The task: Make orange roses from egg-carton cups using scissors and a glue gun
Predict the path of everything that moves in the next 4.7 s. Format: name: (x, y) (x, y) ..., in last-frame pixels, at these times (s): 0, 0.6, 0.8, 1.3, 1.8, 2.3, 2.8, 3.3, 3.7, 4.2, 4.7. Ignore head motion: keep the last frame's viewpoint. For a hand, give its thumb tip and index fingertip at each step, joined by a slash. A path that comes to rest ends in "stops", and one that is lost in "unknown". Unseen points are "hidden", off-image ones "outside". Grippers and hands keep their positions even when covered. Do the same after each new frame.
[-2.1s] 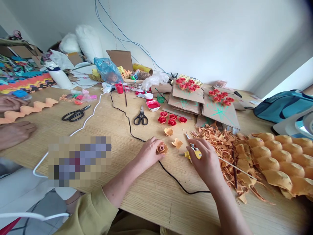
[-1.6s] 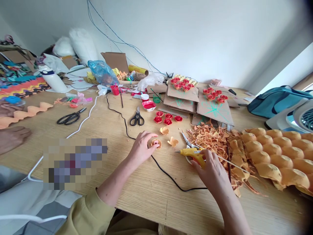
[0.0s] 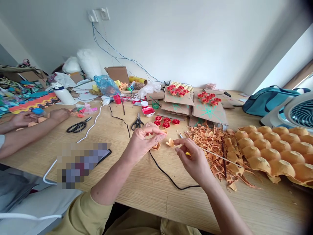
yellow glue gun: (188, 153) (193, 154) (194, 153) (192, 154) (196, 148) (201, 144) (202, 144) (195, 140) (190, 145) (190, 145) (187, 145)
orange egg-carton rose: (156, 146) (156, 146) (155, 146) (154, 145) (148, 137) (147, 135) stops
orange egg-carton petal cup: (170, 143) (170, 143) (170, 143) (170, 143) (170, 143) (170, 143) (174, 149) (170, 148) (172, 149) (174, 149) (176, 152)
left hand: (165, 135)/(166, 136) (175, 107)/(176, 109) (204, 116)/(214, 106) (158, 146)/(158, 136) (150, 142)/(151, 131) (158, 140)/(157, 130) (174, 154)/(175, 147) (174, 155)/(170, 143) (178, 155)/(172, 146) (176, 148)/(173, 147) (177, 154)/(175, 150)
right hand: (178, 148)/(174, 145) (194, 157)/(197, 152) (195, 157)/(198, 154) (195, 162)/(197, 159) (195, 158)/(200, 153) (200, 154)/(201, 155) (201, 154)/(199, 151) (186, 145)/(187, 142) (177, 150)/(180, 147) (177, 150)/(180, 147) (177, 152)/(178, 148)

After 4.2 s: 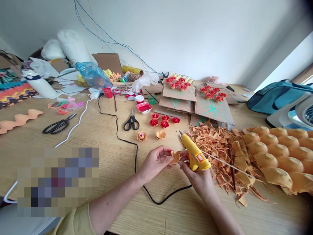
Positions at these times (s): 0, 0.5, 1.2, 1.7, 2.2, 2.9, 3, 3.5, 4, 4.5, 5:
yellow glue gun: (196, 155) (192, 155) (192, 153) (198, 147) (194, 149) (197, 153) stops
orange egg-carton petal cup: (175, 158) (177, 161) (172, 162) (173, 162) (170, 161) (169, 164) (169, 164) (171, 168) stops
left hand: (177, 158)/(173, 154) (178, 164)/(175, 158) (168, 165)/(171, 162) (172, 164)/(173, 163) (170, 162)/(168, 162) (169, 166)/(169, 164) (169, 167)/(169, 164) (166, 171)/(171, 165) (168, 173)/(170, 170) (167, 172)/(170, 172) (170, 172)/(172, 172)
right hand: (179, 160)/(181, 154) (178, 161)/(179, 156) (181, 158)/(182, 154) (197, 155)/(196, 153) (196, 155)/(198, 154) (195, 158)/(192, 159) (184, 164)/(181, 162) (175, 172)/(169, 168) (174, 172)/(169, 169) (176, 173)/(171, 168) (174, 171)/(171, 170)

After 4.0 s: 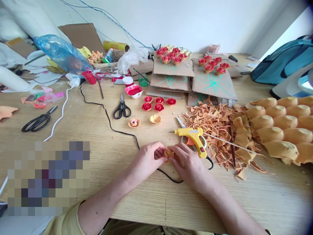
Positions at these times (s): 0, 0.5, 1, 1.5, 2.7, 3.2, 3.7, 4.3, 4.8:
left hand: (165, 158)/(167, 155) (164, 157)/(168, 157) (167, 157)/(169, 157) (166, 157)/(169, 157) (166, 158)/(166, 159) (164, 158)/(166, 159) (166, 158)/(168, 158) (166, 160)/(168, 159) (164, 149)/(166, 150)
right hand: (171, 157)/(166, 155) (174, 158)/(167, 154) (171, 156)/(168, 155) (172, 156)/(169, 157) (172, 157)/(169, 158) (172, 157)/(168, 158) (172, 158)/(170, 158) (182, 149)/(180, 152) (195, 145)/(200, 140)

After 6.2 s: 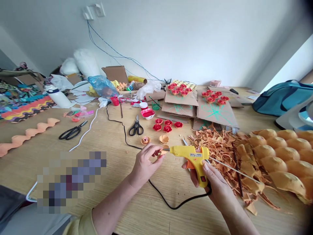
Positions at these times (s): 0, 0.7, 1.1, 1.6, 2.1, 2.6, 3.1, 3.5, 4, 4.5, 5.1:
yellow glue gun: (194, 157) (193, 159) (193, 160) (193, 161) (192, 161) (202, 152) (207, 151) (203, 152) (196, 154) (183, 158) (182, 159)
orange egg-carton petal cup: (159, 153) (162, 152) (163, 151) (163, 152) (163, 152) (166, 157) (169, 162) (168, 165) (167, 165) (172, 166) (171, 168)
left hand: (161, 153)/(163, 151) (161, 155)/(164, 151) (161, 155)/(164, 151) (162, 155)/(165, 152) (161, 154)/(164, 152) (164, 160)/(166, 160) (167, 165)/(168, 166) (168, 168)/(168, 169) (167, 168)/(167, 168) (171, 171)/(170, 171) (171, 171)/(172, 171)
right hand: (201, 164)/(188, 169) (198, 167)/(192, 179) (198, 169)/(195, 180) (198, 169)/(196, 182) (198, 172)/(198, 183) (207, 163)/(192, 159) (203, 163)/(198, 158) (197, 162)/(194, 157) (186, 162)/(187, 159) (173, 169)/(175, 167) (174, 168)/(176, 168)

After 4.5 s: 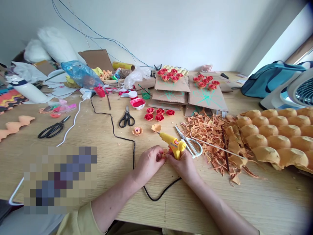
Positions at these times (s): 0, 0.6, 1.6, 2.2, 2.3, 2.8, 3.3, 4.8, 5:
yellow glue gun: (175, 144) (174, 145) (181, 142) (183, 141) (183, 141) (181, 142) (178, 142) (183, 154) (183, 154)
orange egg-carton petal cup: (165, 153) (164, 155) (167, 151) (169, 151) (169, 151) (170, 155) (169, 157) (160, 148) (160, 148)
left hand: (164, 158)/(163, 157) (164, 158)/(165, 157) (166, 155)/(167, 154) (166, 157)/(167, 153) (166, 157)/(168, 154) (165, 156)/(167, 154) (168, 157)/(171, 149) (161, 149)/(160, 147) (161, 149)/(160, 147)
right hand: (166, 155)/(168, 153) (167, 154)/(168, 154) (169, 154)/(171, 149) (171, 152)/(173, 148) (171, 153)/(172, 148) (172, 151)/(171, 149) (171, 151)/(170, 151) (181, 161)/(181, 166) (180, 163)/(179, 164)

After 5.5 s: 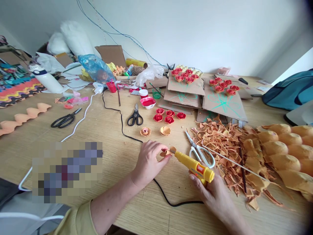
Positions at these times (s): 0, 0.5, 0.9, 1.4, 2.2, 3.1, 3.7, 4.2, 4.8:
yellow glue gun: (197, 168) (212, 155) (208, 154) (210, 159) stops
orange egg-carton petal cup: (167, 152) (167, 154) (170, 160) (174, 166) (174, 162) (174, 164) (175, 165) (176, 165) (175, 161)
left hand: (169, 154)/(168, 153) (168, 155)/(166, 155) (169, 162)/(169, 160) (173, 167)/(176, 165) (170, 162)/(173, 162) (170, 162)/(176, 163) (173, 165)/(176, 165) (173, 169)/(175, 166) (173, 163)/(175, 163)
right hand: (189, 176)/(190, 178) (208, 160)/(205, 160) (205, 157)/(216, 150) (199, 164)/(196, 161) (180, 165)/(177, 164) (179, 165)/(175, 165) (179, 166)/(176, 167) (180, 167)/(176, 168) (182, 165)/(178, 162)

